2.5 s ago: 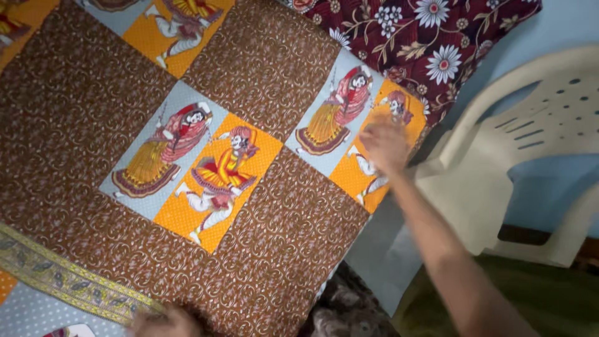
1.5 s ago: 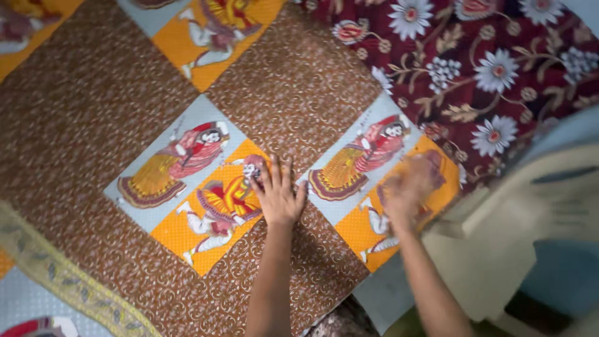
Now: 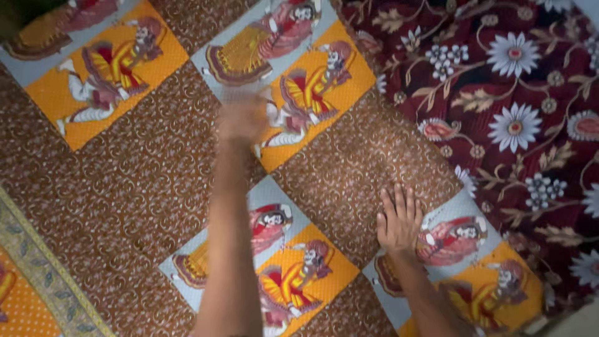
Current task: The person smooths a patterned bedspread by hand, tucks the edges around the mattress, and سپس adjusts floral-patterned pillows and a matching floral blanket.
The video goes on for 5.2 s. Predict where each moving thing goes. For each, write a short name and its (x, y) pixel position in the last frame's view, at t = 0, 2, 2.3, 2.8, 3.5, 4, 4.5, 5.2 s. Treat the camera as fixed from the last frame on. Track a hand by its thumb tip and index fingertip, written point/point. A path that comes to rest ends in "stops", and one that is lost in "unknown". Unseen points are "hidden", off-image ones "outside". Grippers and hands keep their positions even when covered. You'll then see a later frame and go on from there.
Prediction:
patterned bedspread with dancer print: (225, 178) (186, 316) (205, 272) (178, 286) (174, 246) (142, 241) (103, 252) (137, 323)
left hand: (270, 116)/(249, 96) outside outside outside outside outside outside outside

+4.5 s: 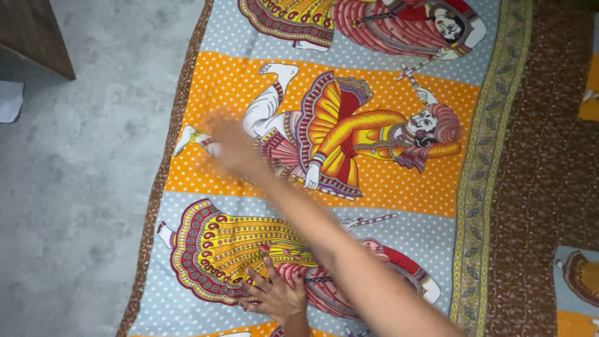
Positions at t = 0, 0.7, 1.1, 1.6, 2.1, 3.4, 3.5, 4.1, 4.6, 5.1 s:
patterned bedspread with dancer print: (384, 168) (356, 267) (375, 313) outside outside (383, 241) stops
left hand: (295, 269)/(264, 259) (296, 273)/(263, 261) (271, 314)/(248, 287) outside outside outside outside (9, 272)/(33, 263) (42, 156)/(66, 155) (139, 44)/(152, 54)
right hand: (211, 172)/(207, 139) outside/(162, 330) (314, 320)/(332, 301) outside outside outside outside outside (111, 328)/outside (142, 211)/(167, 224)

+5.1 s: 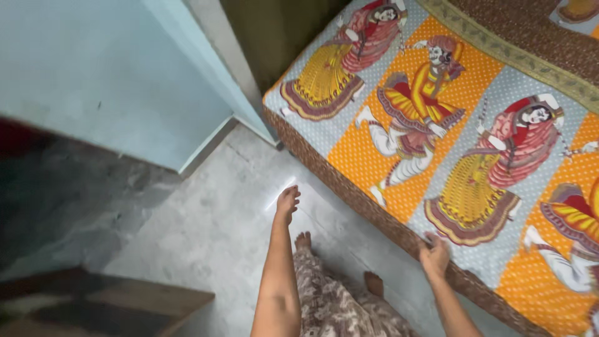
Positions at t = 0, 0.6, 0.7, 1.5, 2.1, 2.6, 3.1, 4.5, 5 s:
patterned bedspread with dancer print: (463, 126) (418, 115) (411, 122) (410, 131) (408, 145) (393, 164) (413, 185) (451, 202) (444, 199)
left hand: (297, 185)/(298, 185) (272, 125)/(265, 121) (272, 125)/(267, 123) (272, 130)/(274, 136) (306, 154)/(323, 153) (315, 177)/(325, 178) (367, 217)/(378, 217) (438, 259)/(454, 264) (435, 278)/(442, 284)
right hand: (413, 235)/(427, 227) (366, 218)/(369, 214) (365, 209)/(367, 204) (372, 203)/(366, 204) (384, 208)/(379, 196) (372, 220)/(364, 215) (432, 265)/(428, 257) (512, 320)/(506, 302) (489, 318)/(480, 305)

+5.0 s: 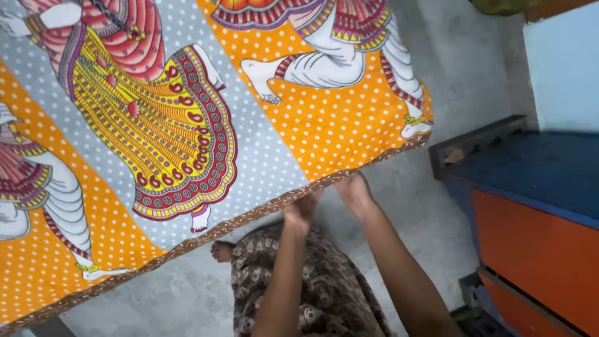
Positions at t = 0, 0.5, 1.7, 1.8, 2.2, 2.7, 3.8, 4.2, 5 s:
patterned bedspread with dancer print: (187, 122) (180, 111) (206, 64) (208, 58) (190, 72) (166, 79) (168, 48) (139, 30) outside
left hand: (290, 186)/(302, 177) (323, 130)/(303, 104) (431, 96)/(400, 85) (433, 97)/(399, 83) (434, 91)/(415, 78) (342, 79)/(320, 56) (290, 99)/(261, 77) (290, 88)/(261, 69) outside
right hand: (353, 162)/(338, 156) (394, 135)/(404, 116) (381, 145)/(375, 138) (378, 140)/(375, 131) (367, 115)/(360, 106) (395, 103)/(383, 94) (364, 43)/(343, 54) (350, 50)/(333, 65) outside/(332, 12)

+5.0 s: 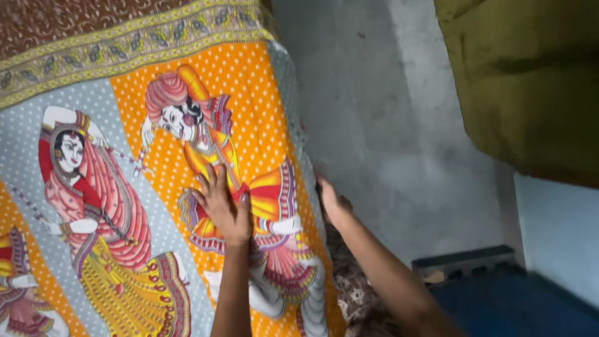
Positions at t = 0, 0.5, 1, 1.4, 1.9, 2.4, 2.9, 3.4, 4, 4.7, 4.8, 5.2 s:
patterned bedspread with dancer print: (154, 168) (152, 158) (141, 161) (157, 134) (138, 91) (104, 43) (110, 35) outside outside outside outside outside
left hand: (249, 188)/(221, 162) (253, 182)/(225, 161) (253, 179)/(226, 158) (213, 61)/(180, 48) (218, 25)/(183, 9) (218, 21)/(184, 8) outside outside outside outside outside outside
right hand: (317, 173)/(311, 176) (306, 153)/(299, 161) (298, 103)/(285, 111) (293, 115)/(283, 128) (296, 47)/(286, 59) (274, 11)/(257, 26) (279, 10)/(274, 25) outside outside outside outside outside

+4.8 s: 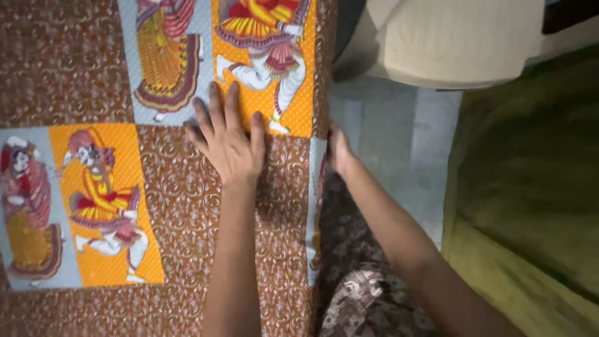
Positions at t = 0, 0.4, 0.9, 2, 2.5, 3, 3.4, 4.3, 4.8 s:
patterned bedspread with dancer print: (159, 168) (166, 128) (169, 110) (124, 90) (99, 19) (93, 34) (99, 7) (99, 16) outside
left hand: (257, 121)/(231, 92) (254, 108)/(228, 82) (261, 5)/outside (276, 4)/outside outside outside outside outside outside
right hand: (326, 120)/(309, 121) (320, 125)/(305, 133) (338, 56)/(328, 57) (330, 11)/(313, 23) outside outside outside outside outside

